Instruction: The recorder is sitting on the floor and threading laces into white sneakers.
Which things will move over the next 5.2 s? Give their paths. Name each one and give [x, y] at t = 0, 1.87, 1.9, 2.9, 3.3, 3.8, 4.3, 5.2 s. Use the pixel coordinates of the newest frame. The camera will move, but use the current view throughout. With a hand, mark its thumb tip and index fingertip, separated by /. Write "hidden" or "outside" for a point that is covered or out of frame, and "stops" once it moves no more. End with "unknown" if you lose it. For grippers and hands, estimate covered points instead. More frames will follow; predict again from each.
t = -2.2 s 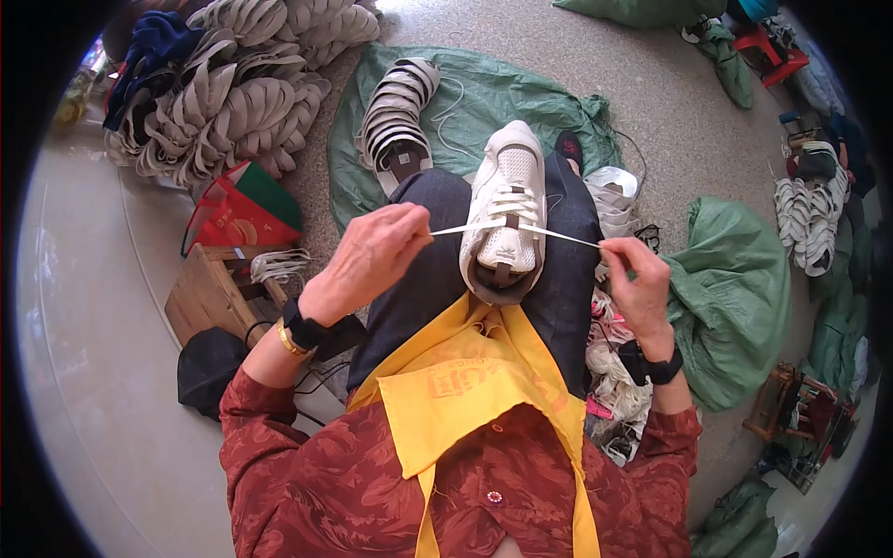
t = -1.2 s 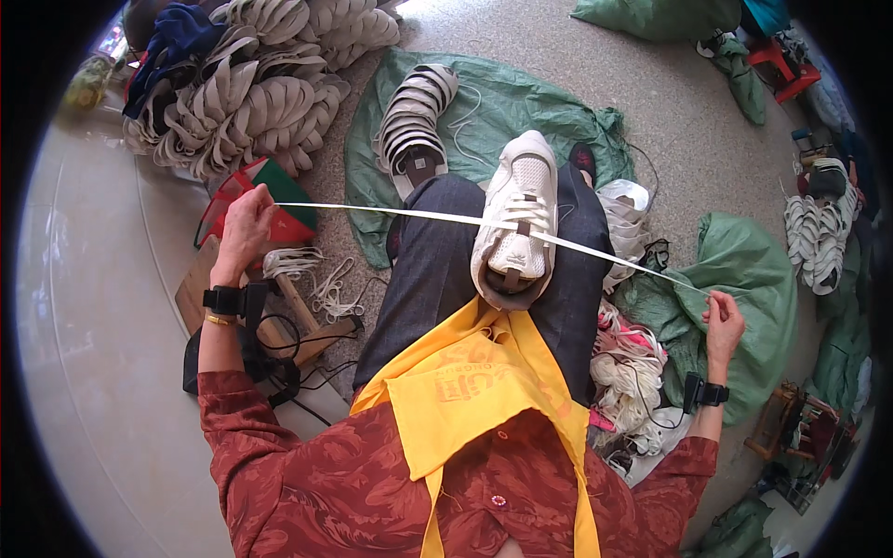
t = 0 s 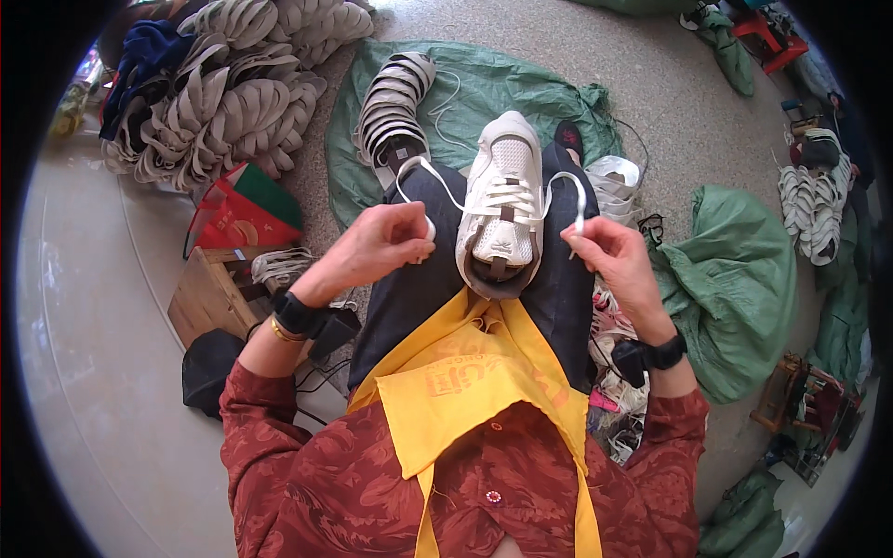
white shoelace: [502, 209] [510, 208] [510, 208] [507, 199] [509, 196] [510, 194] [506, 185] [505, 208]
white sneaker: [502, 205] [509, 208] [508, 208] [507, 203] [508, 199] [508, 196] [509, 182] [507, 204]
left hand: [430, 246]/[418, 248] [473, 210]/[463, 210] [473, 210]/[464, 210] [481, 214]/[470, 212] [485, 210]/[470, 204] [491, 230]/[477, 215] [489, 231]/[478, 215] [474, 226]/[466, 219]
right hand: [577, 234]/[574, 236] [550, 236]/[564, 234] [550, 237]/[563, 233] [548, 240]/[552, 227] [544, 240]/[537, 227] [542, 222]/[540, 218] [496, 227]/[496, 219] [545, 250]/[550, 249]

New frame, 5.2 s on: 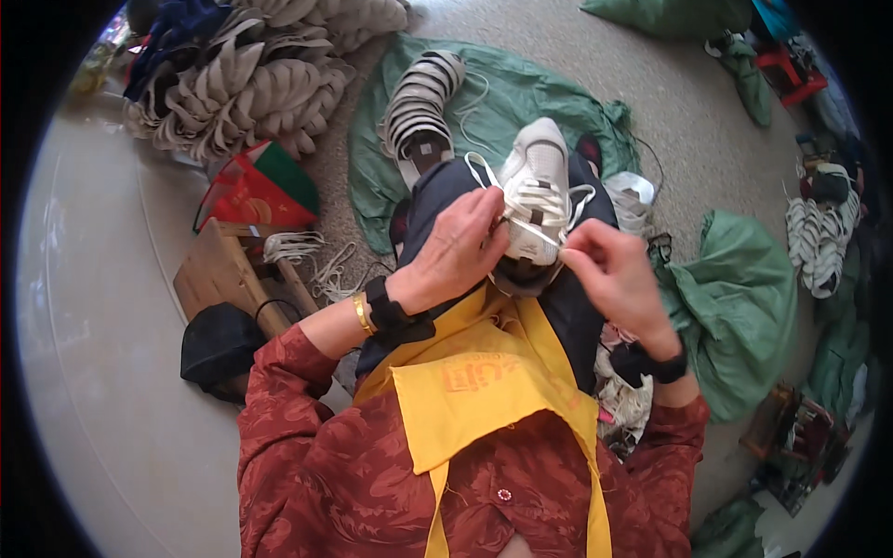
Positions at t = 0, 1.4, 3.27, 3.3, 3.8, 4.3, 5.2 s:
white shoelace: [533, 209] [558, 204] [526, 223] [526, 222] [528, 220] stops
left hand: [501, 223]/[494, 215] [513, 200]/[509, 189] [493, 202]/[485, 201] [497, 205]/[487, 205] [497, 192]/[480, 211] [495, 195]/[469, 202] [501, 205]/[479, 204]
right hand: [567, 253]/[572, 253] [599, 203]/[594, 208] [563, 236]/[559, 232] [563, 240]/[557, 235] [591, 212]/[582, 216] [585, 208]/[583, 209] [569, 265]/[576, 265]

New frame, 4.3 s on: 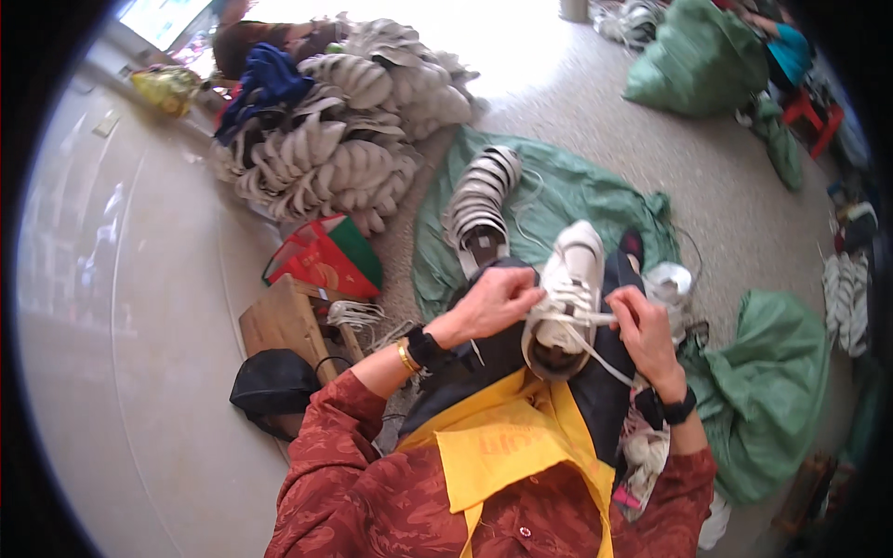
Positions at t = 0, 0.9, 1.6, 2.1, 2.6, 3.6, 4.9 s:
left hand: [539, 291]/[517, 296] [545, 300]/[526, 298] [540, 303]/[525, 292] [532, 320]/[513, 308] [526, 321]/[515, 315] [510, 317]/[505, 313] [475, 303]/[469, 298]
right hand: [617, 302]/[616, 304] [602, 354]/[608, 354] [604, 355]/[611, 348] [609, 351]/[616, 344] [615, 350]/[619, 344] [641, 352]/[640, 344] [653, 347]/[651, 341]

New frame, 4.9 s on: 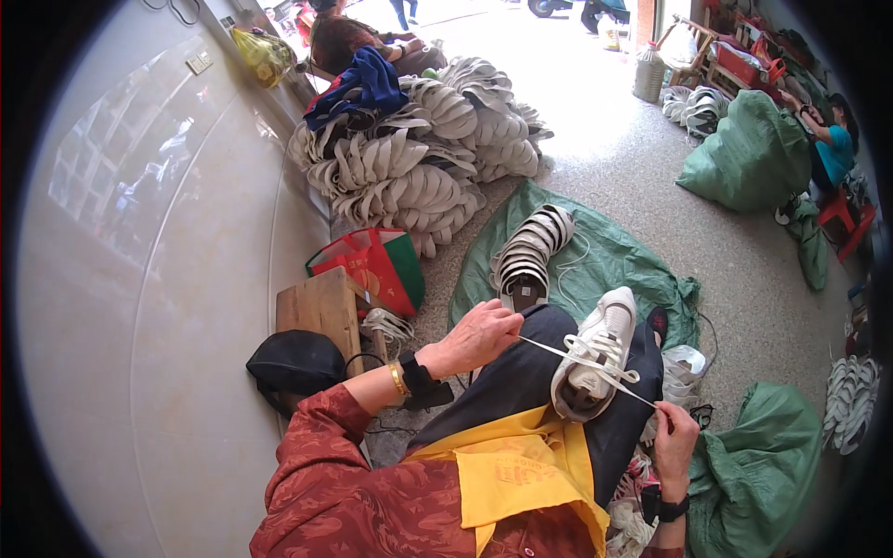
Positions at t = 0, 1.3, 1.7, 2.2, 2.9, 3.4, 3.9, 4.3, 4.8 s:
left hand: [516, 339]/[512, 334] [496, 335]/[491, 331] [488, 339]/[482, 334] [480, 334]/[476, 331] [498, 312]/[494, 310] [520, 302]/[518, 300] [538, 364]/[531, 362] [568, 322]/[566, 325] [565, 353]/[562, 348]
right hand: [662, 411]/[662, 405] [666, 420]/[667, 412] [663, 422]/[664, 416] [661, 424]/[661, 417] [671, 424]/[671, 418] [671, 422]/[673, 424] [640, 430]/[633, 434] [630, 394]/[620, 388] [629, 388]/[625, 380]

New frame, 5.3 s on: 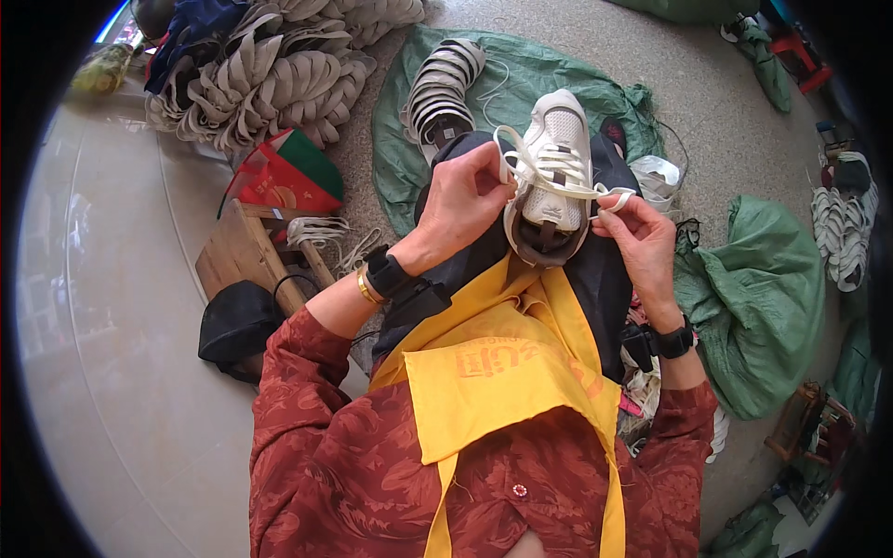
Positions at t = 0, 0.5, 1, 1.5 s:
right hand: [603, 210]/[599, 199] [602, 205]/[600, 199] [585, 206]/[593, 208] [589, 204]/[597, 201]

